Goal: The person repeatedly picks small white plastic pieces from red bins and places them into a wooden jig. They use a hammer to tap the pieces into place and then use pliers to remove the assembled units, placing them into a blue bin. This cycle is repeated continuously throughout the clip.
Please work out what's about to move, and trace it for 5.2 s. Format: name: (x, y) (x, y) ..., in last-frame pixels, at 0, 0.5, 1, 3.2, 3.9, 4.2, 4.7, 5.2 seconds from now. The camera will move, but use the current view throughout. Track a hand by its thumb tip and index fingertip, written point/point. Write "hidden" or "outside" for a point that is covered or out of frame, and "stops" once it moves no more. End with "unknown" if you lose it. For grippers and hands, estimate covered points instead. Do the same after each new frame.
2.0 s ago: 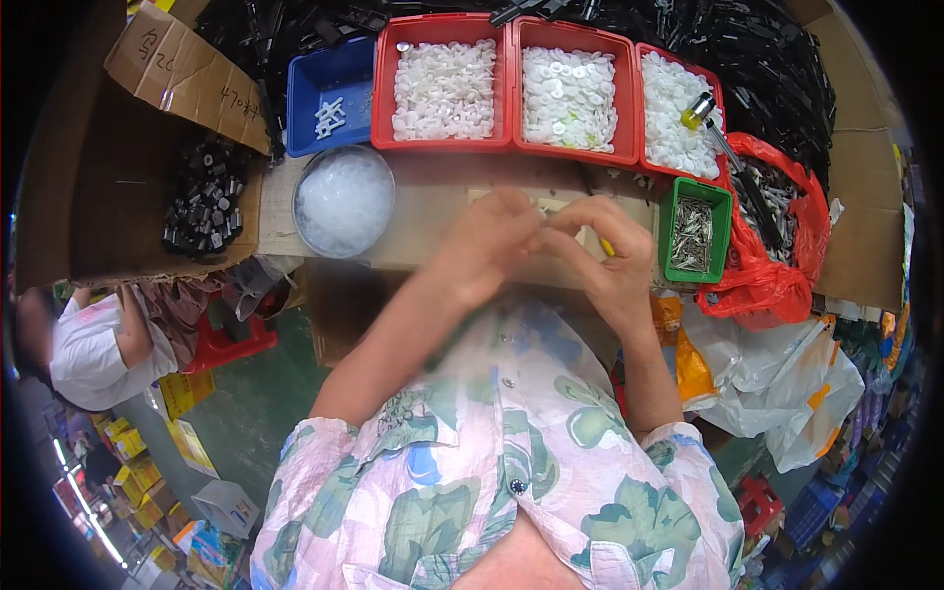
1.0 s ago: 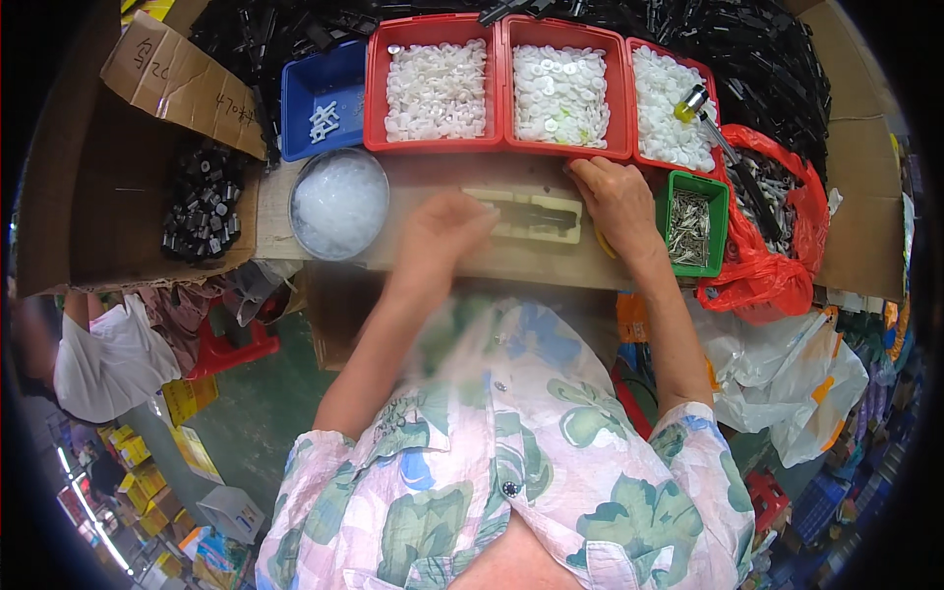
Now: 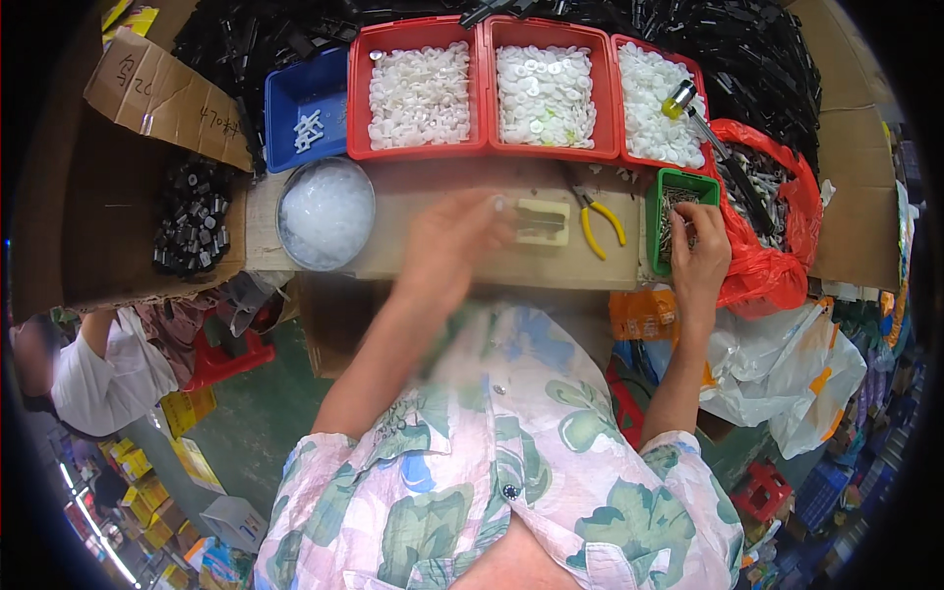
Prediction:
small white plastic gear: (499, 204) (491, 203) (532, 219) (480, 214) hidden hidden hidden hidden
thin metal pin: hidden (677, 219) (539, 224) (487, 213) hidden hidden hidden hidden
thin metal pin: hidden hidden hidden hidden hidden hidden (684, 219) (643, 199)
left hand: (490, 203)/(499, 194) (482, 202)/(487, 195) (519, 215)/(520, 206) (485, 249)/(485, 223) (512, 182)/(513, 163) (527, 155)/(511, 135) (510, 155)/(508, 138) (505, 146)/(510, 133)
right hand: (672, 215)/(675, 208) (679, 225)/(680, 218) (555, 237)/(552, 225) (502, 217)/(504, 208) (679, 225)/(684, 219) (672, 231)/(676, 224) (686, 223)/(690, 222) (648, 209)/(654, 207)

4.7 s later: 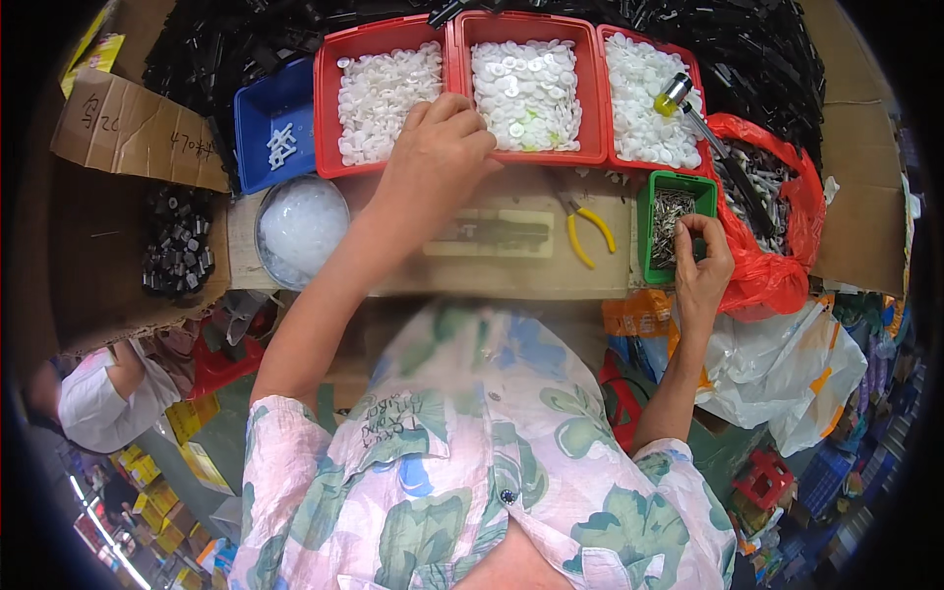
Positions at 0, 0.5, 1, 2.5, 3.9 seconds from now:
small white plastic gear: hidden hidden (528, 210) (476, 232) (468, 229)
thin metal pin: (679, 221) (633, 206) (538, 221) (484, 232) hidden
left hand: (488, 162)/(486, 145) (482, 154)/(486, 140) (518, 211)/(522, 198) (470, 248)/(468, 241) (478, 268)/(484, 246)
right hand: (681, 226)/(685, 225) (639, 216)/(645, 214) (547, 224)/(555, 220) (502, 236)/(504, 228) (586, 222)/(590, 198)

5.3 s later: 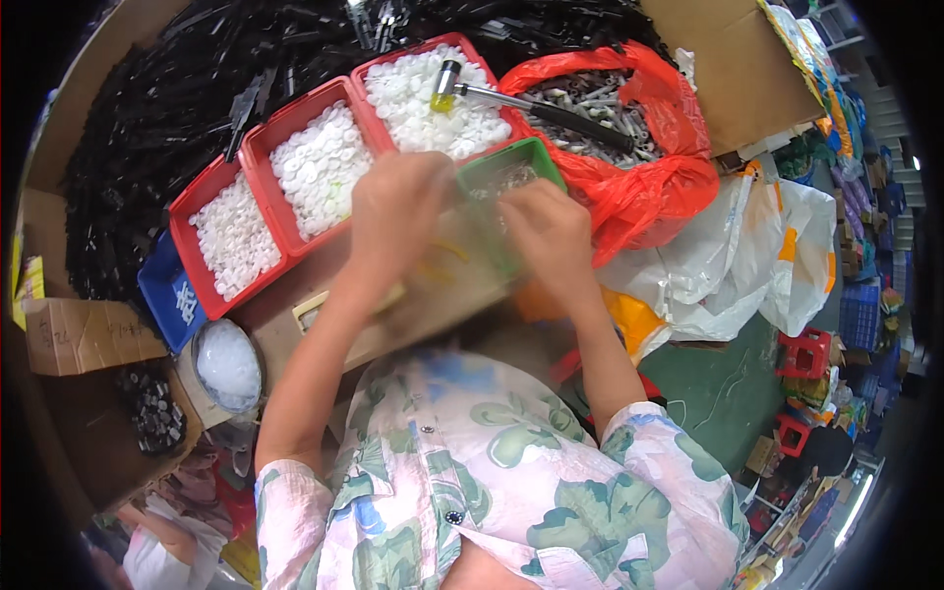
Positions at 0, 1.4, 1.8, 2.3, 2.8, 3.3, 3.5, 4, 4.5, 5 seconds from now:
white plastic gear disc: hidden (392, 270) (366, 290) (345, 295) (339, 306) stops
thin metal pin: (500, 201) (409, 263) (388, 280) (362, 288) hidden hidden hidden hidden hidden hidden
left hand: (441, 177)/(441, 169) (404, 287)/(391, 250) (394, 301)/(376, 269) (375, 322)/(347, 294) (371, 330)/(361, 311) (369, 324)/(362, 304) (366, 326)/(359, 305) (366, 328)/(357, 307) (235, 321)/(225, 310) (186, 294)/(182, 295)
right hand: (503, 208)/(505, 203) (418, 269)/(419, 257) (394, 286)/(393, 270) (377, 292)/(374, 286) (362, 295)/(363, 292) (372, 290)/(358, 283) (376, 299)/(356, 290) (515, 148)/(506, 137) (579, 83)/(589, 76) (585, 77)/(588, 67)

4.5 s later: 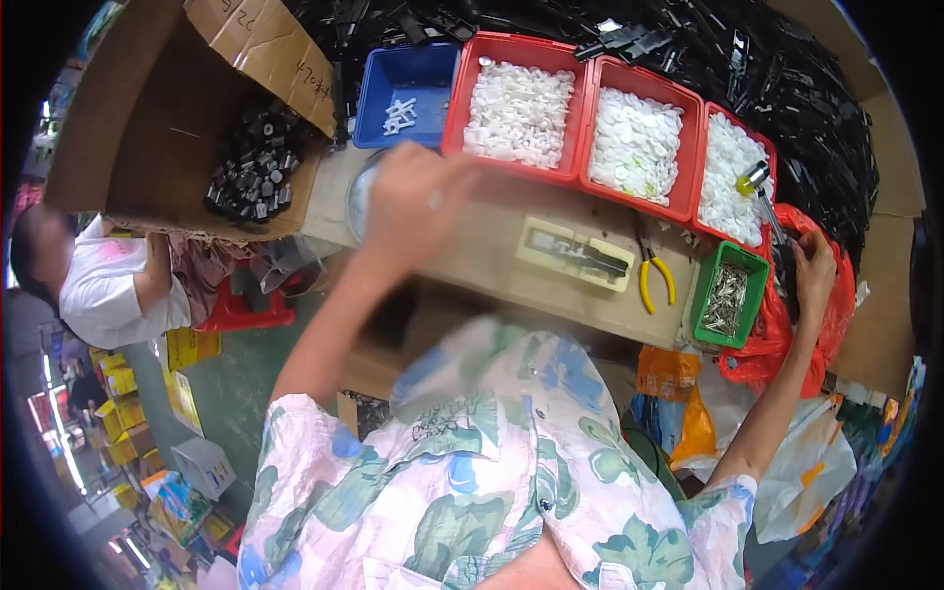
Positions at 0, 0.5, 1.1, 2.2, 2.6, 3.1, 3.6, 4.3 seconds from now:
white plastic plunger rod: hidden hidden (393, 132) (464, 216) (493, 252) (549, 262) (566, 266) (583, 254)
small grey plastic cylinder: hidden hidden (788, 251) (696, 243) (573, 272) (589, 278) (600, 276) (614, 264)
left hand: (464, 176)/(467, 159) (395, 109)/(390, 107) (379, 139)/(377, 127) (405, 247)/(408, 238) (463, 260)/(462, 246) (518, 264)/(521, 252) (536, 263)/(546, 252) (563, 264)/(576, 237)
right hand: (798, 242)/(807, 244) (805, 242)/(810, 236) (799, 260)/(804, 249) (709, 258)/(719, 246) (591, 271)/(594, 258) (606, 274)/(608, 266) (614, 276)/(616, 268) (631, 262)/(632, 263)

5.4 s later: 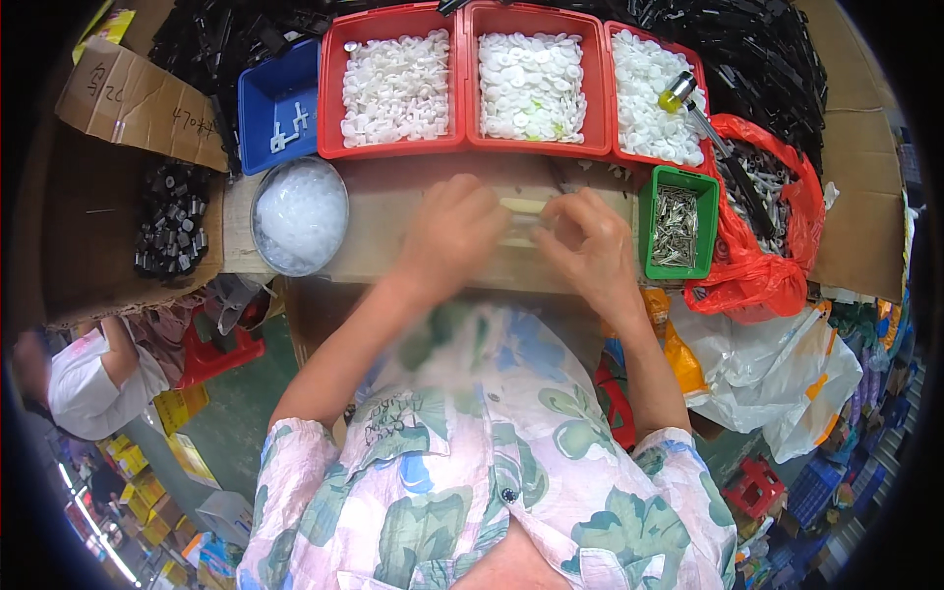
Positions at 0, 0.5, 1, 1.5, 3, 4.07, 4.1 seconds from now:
yellow-faced hammer with black grip: (718, 142) (718, 142) (718, 142) (718, 142) (718, 142) (619, 254) (634, 257)
long black plastic housing cover: hidden hidden hidden (584, 123) (495, 218) (518, 219) (518, 219)
left hand: (494, 230)/(500, 215) (495, 233)/(501, 219) (498, 227)/(501, 213) (491, 182)/(493, 151) (450, 228)/(442, 195) (510, 273)/(500, 198) (510, 272)/(499, 198)
right hand: (541, 233)/(554, 217) (553, 223)/(568, 198) (637, 28)/(652, 21) (650, 154)/(650, 161) (541, 212)/(547, 177) (614, 259)/(612, 238) (624, 259)/(624, 237)

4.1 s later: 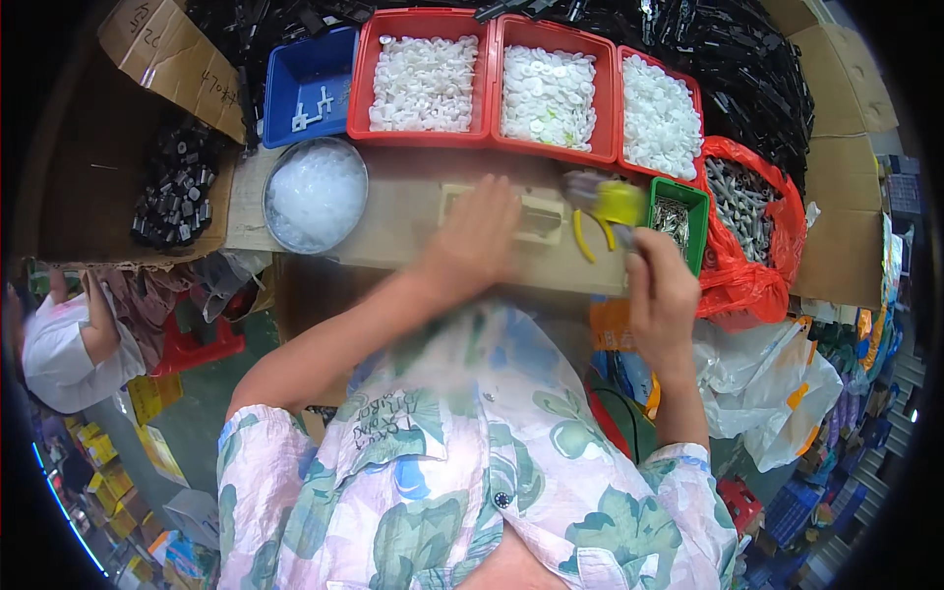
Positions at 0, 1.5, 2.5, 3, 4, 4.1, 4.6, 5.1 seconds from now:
yellow-faced hammer with black grip: (637, 254) (554, 243) (711, 152) stops
yellow-handled pliers: (586, 221) (586, 221) (586, 221) (586, 221) (575, 238) (573, 242) (573, 290) (563, 263)
long black plastic housing base: hidden hidden hidden (469, 187) (499, 227) (498, 230) (477, 297) (500, 245)
long black plastic housing cover: (525, 220) (525, 220) (525, 220) (470, 179) (498, 224) (497, 227) (476, 294) (500, 241)
left hand: (512, 271)/(510, 197) (512, 286)/(523, 244) (499, 228)/(515, 194) (483, 205)/(492, 168) (510, 239)/(509, 214) (510, 235)/(507, 223) (500, 245)/(498, 300) (505, 248)/(499, 265)
right hand: (626, 258)/(628, 236) (552, 249)/(545, 211) (698, 144)/(705, 131) (626, 218)/(635, 197) (594, 258)/(581, 240) (589, 265)/(580, 249) (581, 299)/(574, 286) (580, 293)/(562, 265)

